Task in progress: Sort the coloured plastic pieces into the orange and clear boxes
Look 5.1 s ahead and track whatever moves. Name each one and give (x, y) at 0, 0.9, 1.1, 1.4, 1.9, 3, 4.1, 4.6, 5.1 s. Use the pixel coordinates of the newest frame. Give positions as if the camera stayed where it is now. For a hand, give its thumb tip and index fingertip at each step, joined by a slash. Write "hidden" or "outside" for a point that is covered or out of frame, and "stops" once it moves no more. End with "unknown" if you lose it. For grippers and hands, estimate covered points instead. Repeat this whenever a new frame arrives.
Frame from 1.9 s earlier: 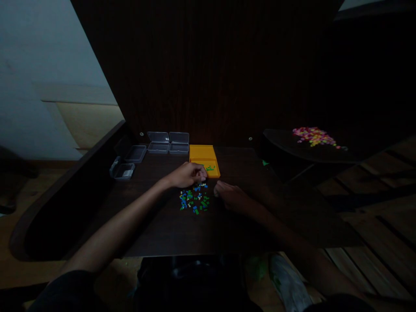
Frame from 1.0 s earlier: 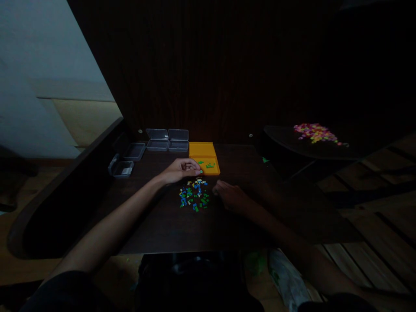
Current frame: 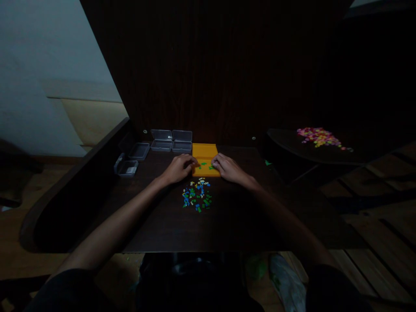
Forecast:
small green plastic piece: hidden hidden hidden (192, 191) (192, 191) (194, 175) (201, 160) (203, 161) hidden
small green plastic piece: hidden hidden hidden hidden hidden hidden (196, 191) (197, 188) (208, 166)
left hand: (192, 166)/(197, 165) (188, 183)/(194, 181) (188, 184)/(195, 183) (188, 188)/(194, 187) (192, 192)/(197, 193) (196, 174)/(194, 177) (200, 158)/(199, 159) (199, 163)/(202, 165) (186, 184)/(192, 186)
right hand: (214, 164)/(212, 166) (216, 165)/(209, 164) (212, 175)/(205, 174) (209, 190)/(204, 191) (209, 192)/(207, 194) (215, 167)/(209, 167) (199, 193)/(194, 193) (199, 189)/(198, 190) (208, 166)/(208, 169)

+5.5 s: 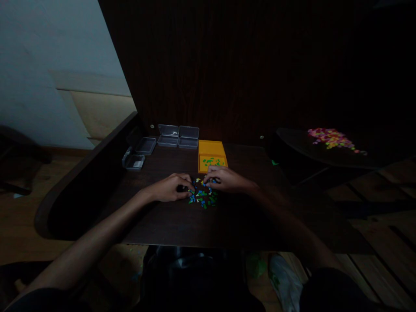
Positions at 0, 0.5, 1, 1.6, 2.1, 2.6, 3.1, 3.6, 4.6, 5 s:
small green plastic piece: (192, 192) (197, 180) (207, 160) (206, 159) hidden hidden hidden hidden hidden hidden
left hand: (190, 194)/(196, 194) (196, 180)/(198, 182) (205, 158)/(207, 160) (204, 156)/(207, 157) (200, 171)/(204, 171) (200, 174)/(204, 174) (200, 184)/(204, 182) (210, 200)/(214, 200) (209, 199)/(211, 200) (209, 198)/(211, 200)
right hand: (208, 184)/(204, 184) (207, 196)/(203, 194) (206, 197)/(204, 195) (206, 194)/(205, 193) (215, 165)/(213, 165) (215, 165)/(212, 163) (220, 180)/(217, 179) (219, 196)/(215, 196) (222, 194)/(218, 195) (222, 194)/(220, 196)

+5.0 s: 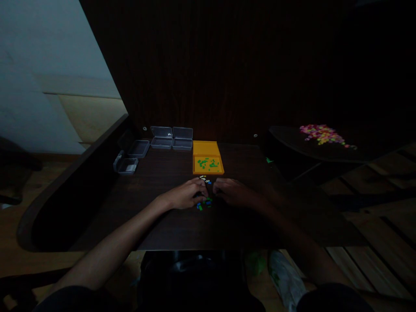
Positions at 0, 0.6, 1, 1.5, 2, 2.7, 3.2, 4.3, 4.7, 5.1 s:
small green plastic piece: (214, 192) (218, 166) (218, 165) (219, 168) hidden hidden hidden hidden hidden hidden
small green plastic piece: hidden hidden hidden (208, 192) (197, 168) (200, 159) (199, 160) hidden hidden hidden
left hand: (205, 199)/(207, 201) (207, 198)/(207, 203) (204, 198)/(206, 202) (208, 193)/(209, 196) (199, 169)/(199, 168) (201, 159)/(201, 160) (197, 162)/(201, 162) (200, 211)/(207, 205) (201, 211)/(205, 208) (201, 211)/(205, 212)
right hand: (218, 194)/(216, 196) (219, 166)/(217, 166) (221, 164)/(216, 165) (221, 166)/(219, 167) (207, 173)/(203, 169) (213, 202)/(210, 200) (212, 196)/(211, 198) (215, 206)/(212, 206) (215, 211)/(212, 210) (215, 211)/(213, 212)

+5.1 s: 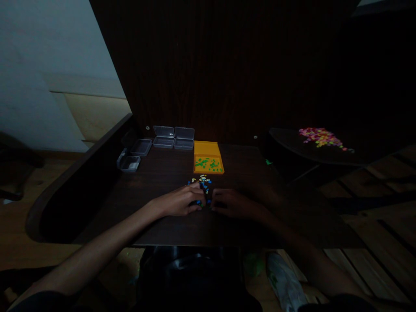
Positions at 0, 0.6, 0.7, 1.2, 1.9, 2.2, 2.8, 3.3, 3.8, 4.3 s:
left hand: (201, 209)/(205, 210) (202, 208)/(204, 212) (202, 208)/(204, 212) (201, 207)/(204, 211) (202, 164)/(204, 164) (203, 163)/(204, 162) (196, 159)/(208, 156) (184, 181)/(192, 182) (192, 205)/(196, 203) (191, 203)/(194, 204)
right hand: (214, 210)/(212, 211) (215, 203)/(215, 204) (217, 190)/(217, 193) (218, 164)/(216, 167) (218, 168)/(214, 170) (203, 191)/(200, 192) (199, 196)/(196, 195) (198, 197)/(196, 197) (200, 196)/(200, 197) (203, 197)/(201, 196)

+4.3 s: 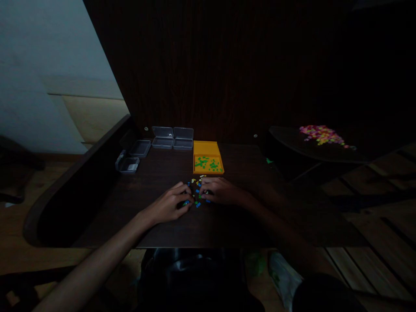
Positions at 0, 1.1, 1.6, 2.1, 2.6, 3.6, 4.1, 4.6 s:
left hand: (191, 204)/(194, 205) (192, 205)/(195, 206) (196, 206)/(198, 205) (198, 205)/(197, 206) (195, 203)/(201, 204) (203, 163)/(203, 163) (201, 160)/(206, 162) (187, 188)/(189, 187)
right hand: (203, 197)/(202, 197) (204, 197)/(197, 200) (202, 200)/(198, 199) (201, 199)/(199, 200) (215, 174)/(211, 175) (218, 163)/(215, 162) (220, 162)/(216, 163) (198, 184)/(194, 185)

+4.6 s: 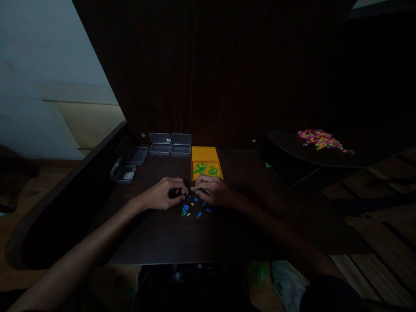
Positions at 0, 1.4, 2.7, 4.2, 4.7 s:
small green plastic piece: (183, 214) (187, 213) (211, 176) hidden hidden
left hand: (185, 197)/(188, 196) (183, 217)/(184, 216) (181, 212)/(185, 216) (196, 173)/(198, 167) (194, 177)/(195, 166)
right hand: (197, 192)/(193, 193) (192, 213)/(189, 215) (213, 175)/(209, 177) (220, 175)/(217, 171) (222, 175)/(218, 164)

